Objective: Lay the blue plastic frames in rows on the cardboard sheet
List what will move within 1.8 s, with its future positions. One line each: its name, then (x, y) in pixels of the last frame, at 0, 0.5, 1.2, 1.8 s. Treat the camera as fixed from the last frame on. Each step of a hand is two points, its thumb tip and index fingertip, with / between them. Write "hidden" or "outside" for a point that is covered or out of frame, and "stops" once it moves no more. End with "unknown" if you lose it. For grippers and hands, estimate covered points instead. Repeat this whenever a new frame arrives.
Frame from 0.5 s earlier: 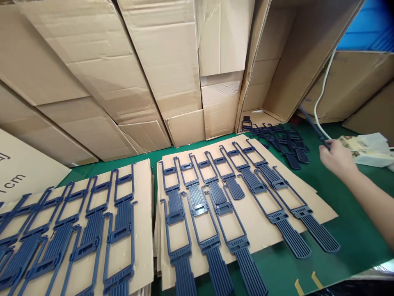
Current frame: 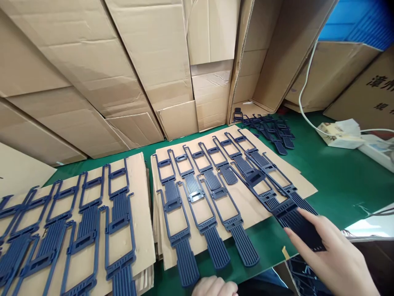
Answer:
blue plastic frame with ribbed paddle: (281, 206) (270, 215) (264, 217) (259, 217)
right hand: (290, 227)/(293, 210) (278, 235)/(282, 219) (273, 237)/(277, 220) (265, 236)/(270, 222)

